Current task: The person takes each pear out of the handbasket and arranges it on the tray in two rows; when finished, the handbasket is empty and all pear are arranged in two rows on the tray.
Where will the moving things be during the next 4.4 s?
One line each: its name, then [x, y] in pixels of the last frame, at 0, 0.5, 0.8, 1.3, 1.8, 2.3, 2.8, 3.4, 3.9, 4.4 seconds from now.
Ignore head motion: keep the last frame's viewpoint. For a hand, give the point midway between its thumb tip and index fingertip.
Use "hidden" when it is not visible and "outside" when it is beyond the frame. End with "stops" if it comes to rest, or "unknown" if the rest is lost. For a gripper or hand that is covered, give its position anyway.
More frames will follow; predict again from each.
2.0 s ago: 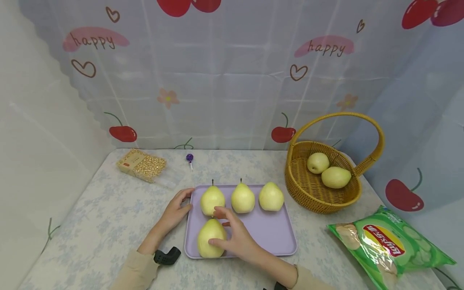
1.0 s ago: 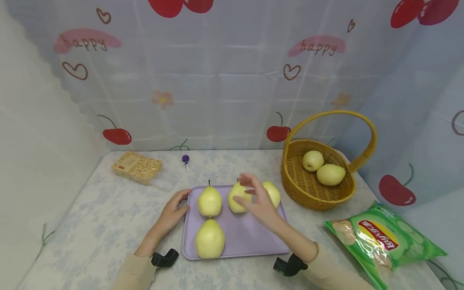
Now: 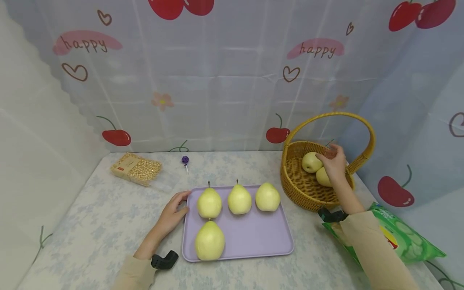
yellow-green pear: [325, 176] [326, 176] [326, 176] [323, 177] [319, 178] [320, 166] [278, 188] [246, 237] [244, 236] [242, 237]
right hand: [326, 148] [333, 156] [333, 161] [325, 167] [321, 168] [322, 157] [278, 180] [242, 233] stops

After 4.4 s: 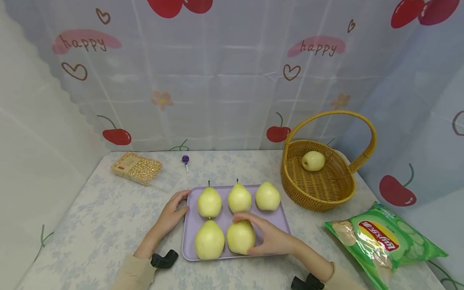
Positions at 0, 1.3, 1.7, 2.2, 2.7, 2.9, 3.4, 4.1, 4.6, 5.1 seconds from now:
yellow-green pear: [313, 161] [313, 161] [313, 161] [313, 161] [313, 161] [313, 161] [312, 161] [312, 161] [312, 161] [316, 148]
right hand: [241, 234] [246, 221] [294, 156] [326, 134] [322, 138] [320, 141] [320, 145] [315, 153] [316, 152] [318, 139]

